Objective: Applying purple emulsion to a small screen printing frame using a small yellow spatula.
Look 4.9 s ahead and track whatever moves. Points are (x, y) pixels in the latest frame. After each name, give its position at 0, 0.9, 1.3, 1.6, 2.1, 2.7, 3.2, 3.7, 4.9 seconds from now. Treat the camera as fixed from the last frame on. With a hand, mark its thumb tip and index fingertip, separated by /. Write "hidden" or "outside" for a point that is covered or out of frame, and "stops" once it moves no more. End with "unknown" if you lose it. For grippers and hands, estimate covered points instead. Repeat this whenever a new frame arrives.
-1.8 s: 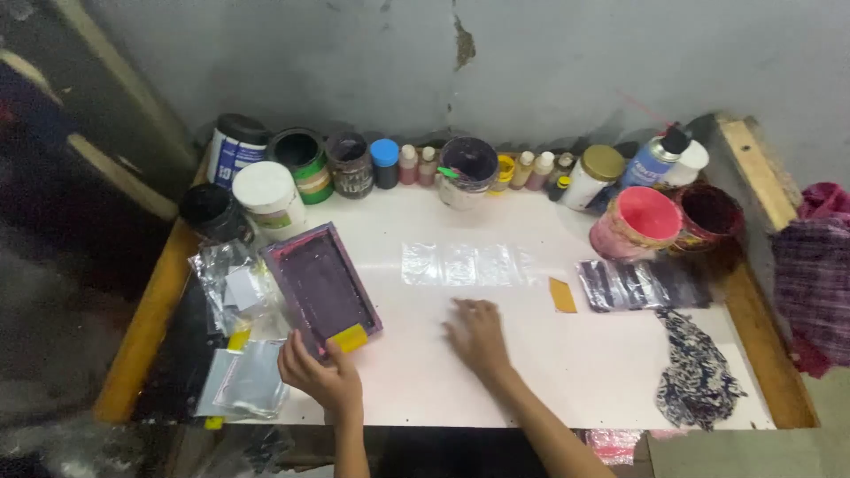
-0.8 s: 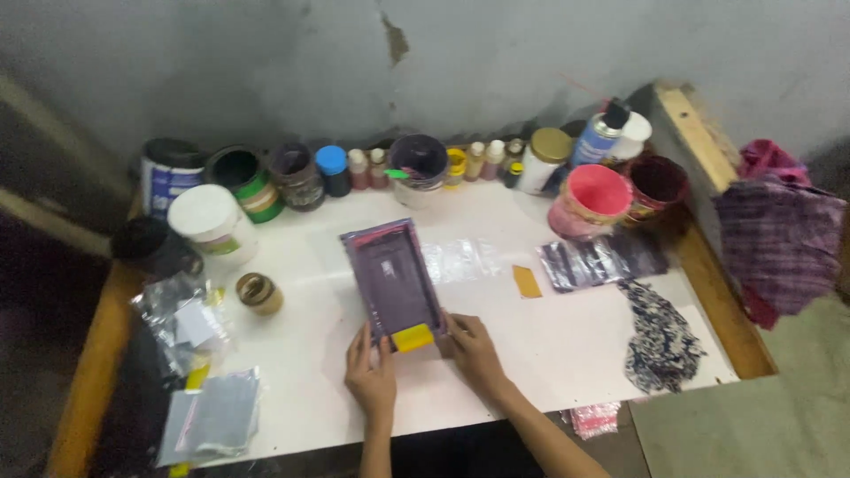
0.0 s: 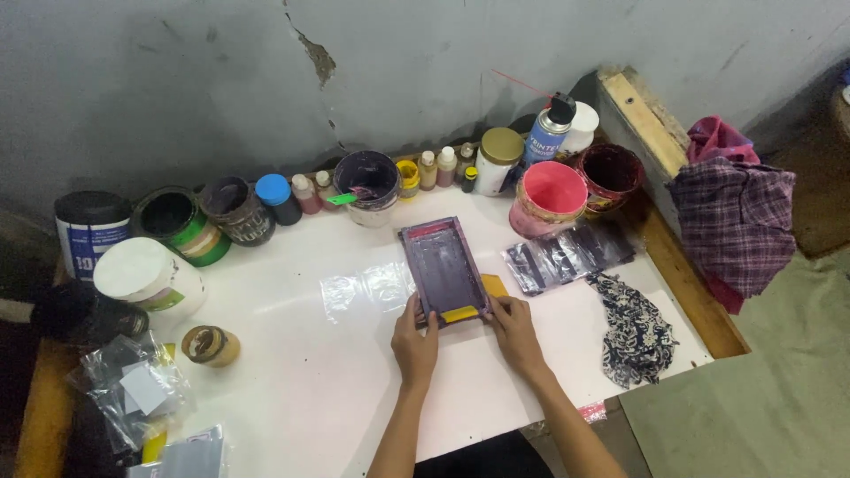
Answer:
green-handled spatula: (345, 198) (345, 198) (341, 200) (377, 174) (385, 166) (435, 169) (493, 259) (467, 304) (392, 193)
left hand: (432, 316)/(412, 294) (428, 312)/(415, 295) (416, 311)/(412, 296) (415, 309)/(410, 295) (414, 311)/(410, 297) (410, 310)/(407, 297) (412, 310)/(406, 299) (410, 311)/(404, 300) (418, 325)/(410, 299)
right hand: (488, 314)/(487, 294) (471, 275)/(474, 255) (335, 212)/(333, 189) (359, 176)/(361, 172) (371, 152)/(377, 171) (468, 157)/(466, 161) (514, 261)/(509, 265) (483, 328)/(475, 321) (412, 198)/(423, 174)

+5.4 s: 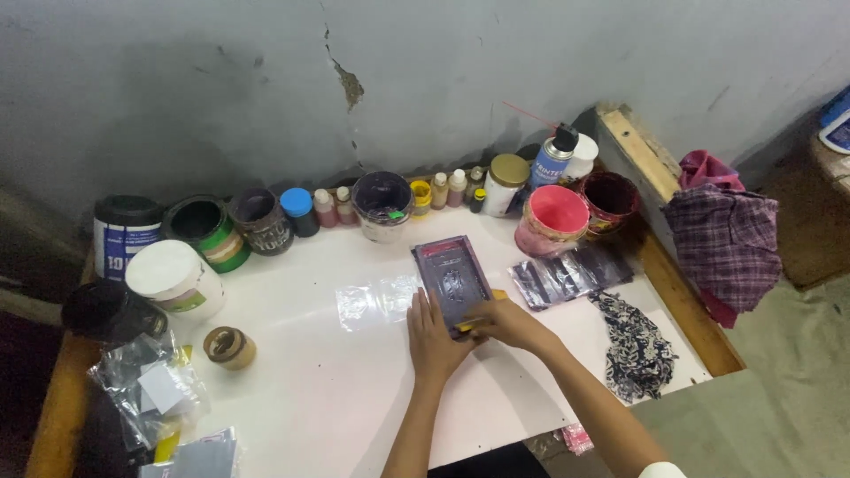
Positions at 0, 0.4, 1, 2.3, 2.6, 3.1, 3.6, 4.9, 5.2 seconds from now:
small yellow squeegee: (469, 324) (465, 313) (448, 266) (441, 255) (447, 265) (458, 296) (461, 292) (466, 320) (458, 265)
right hand: (468, 333)/(461, 316) (463, 317)/(461, 315) (445, 265)/(438, 263) (441, 255)/(436, 254) (448, 266)/(438, 257) (463, 303)/(453, 298) (465, 295)/(456, 293) (469, 321)/(463, 322) (458, 267)/(452, 266)

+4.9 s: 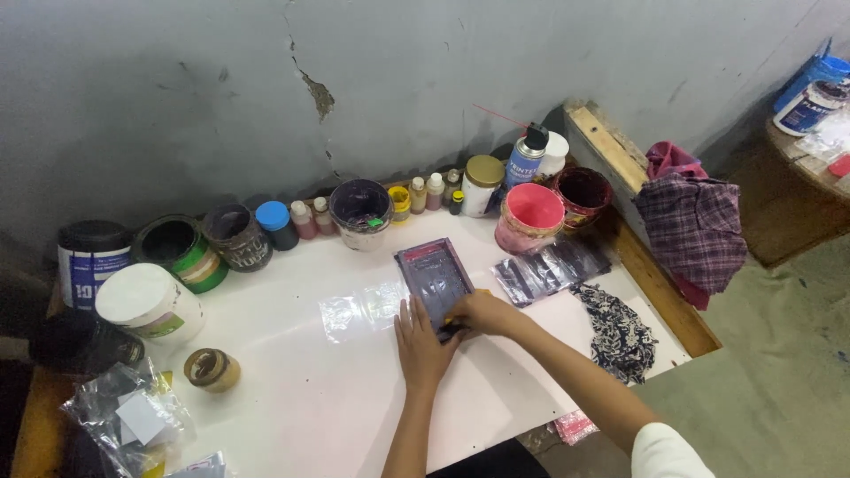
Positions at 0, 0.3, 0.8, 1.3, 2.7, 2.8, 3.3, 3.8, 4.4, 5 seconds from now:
small yellow squeegee: (452, 321) (439, 267) (436, 278) (451, 313) (446, 278) (445, 272) (440, 271) (435, 264) (417, 260) (429, 291)
left hand: (464, 335)/(417, 296) (467, 331)/(417, 297) (466, 332)/(417, 298) (464, 335)/(416, 298) (419, 297)/(409, 280) stops
right hand: (454, 323)/(448, 324) (440, 270)/(434, 269) (445, 279)/(432, 278) (456, 320)/(445, 314) (444, 282)/(444, 276) (445, 275)/(445, 272) (440, 277)/(441, 277) (440, 268)/(444, 265) (424, 260)/(416, 259) (440, 291)/(429, 291)

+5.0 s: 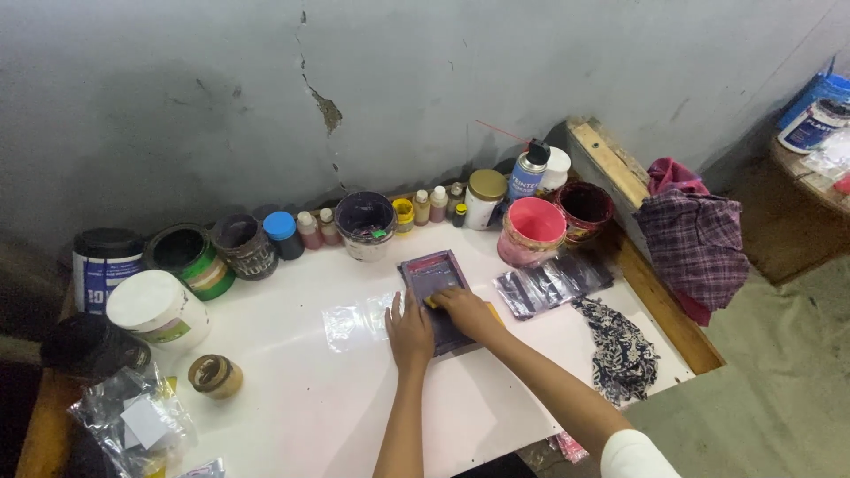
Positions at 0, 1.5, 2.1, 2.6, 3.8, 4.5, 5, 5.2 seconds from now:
small yellow squeegee: (433, 301) (444, 307) (451, 310) (435, 275) (435, 273) (445, 313) (454, 331) (455, 336)
right hand: (443, 302)/(433, 301) (458, 308)/(444, 304) (460, 313)/(446, 312) (439, 278)/(430, 277) (434, 272)/(429, 272) (451, 313)/(442, 312) (461, 333)/(455, 331) (464, 338)/(458, 338)

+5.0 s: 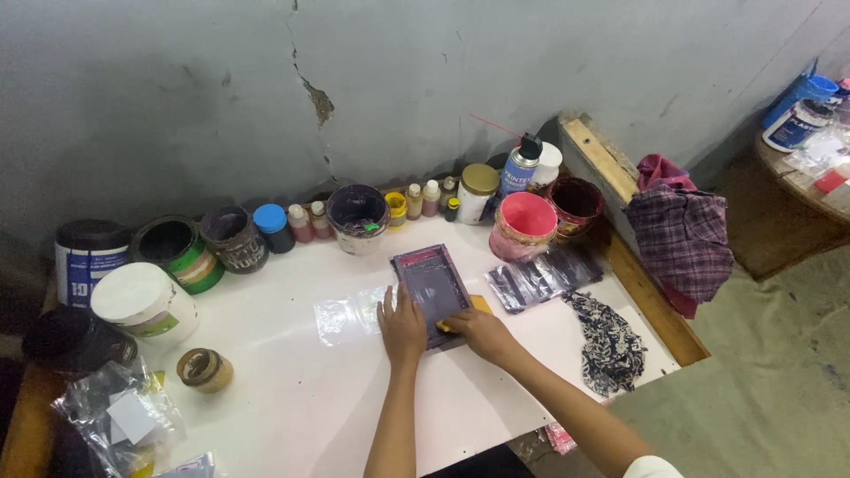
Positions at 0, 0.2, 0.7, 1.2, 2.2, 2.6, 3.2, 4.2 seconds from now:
small yellow squeegee: (445, 325) (447, 330) (436, 288) (423, 280) (427, 267) (428, 276) (452, 322) (433, 303)
right hand: (453, 327)/(446, 325) (456, 333)/(449, 333) (438, 290)/(432, 288) (428, 282)/(418, 279) (433, 268)/(420, 266) (436, 278)/(424, 275) (457, 323)/(446, 322) (444, 304)/(429, 302)

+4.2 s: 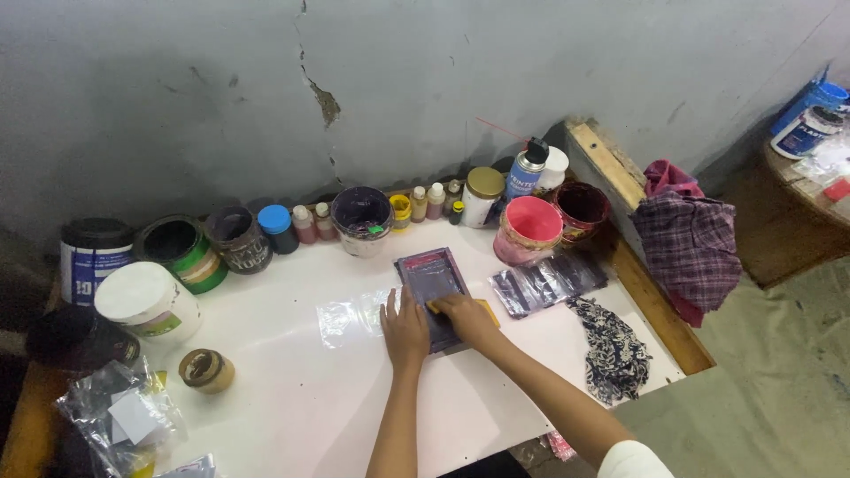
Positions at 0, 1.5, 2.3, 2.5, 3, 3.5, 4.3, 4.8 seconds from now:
small yellow squeegee: (436, 307) (443, 320) (448, 304) (435, 277) (437, 310) (450, 332) (462, 332) (462, 332)
left hand: (416, 305)/(409, 287) (417, 307)/(408, 285) (457, 342)/(417, 307) (458, 342)/(418, 307) (459, 346)/(419, 310) (460, 349)/(418, 311) (456, 362)/(405, 324) (453, 359)/(398, 326)
right hand: (447, 308)/(432, 306) (454, 324)/(438, 320) (455, 307)/(445, 304) (440, 279)/(433, 279) (444, 313)/(433, 310) (455, 338)/(451, 337) (470, 314)/(477, 309) (472, 315)/(475, 312)

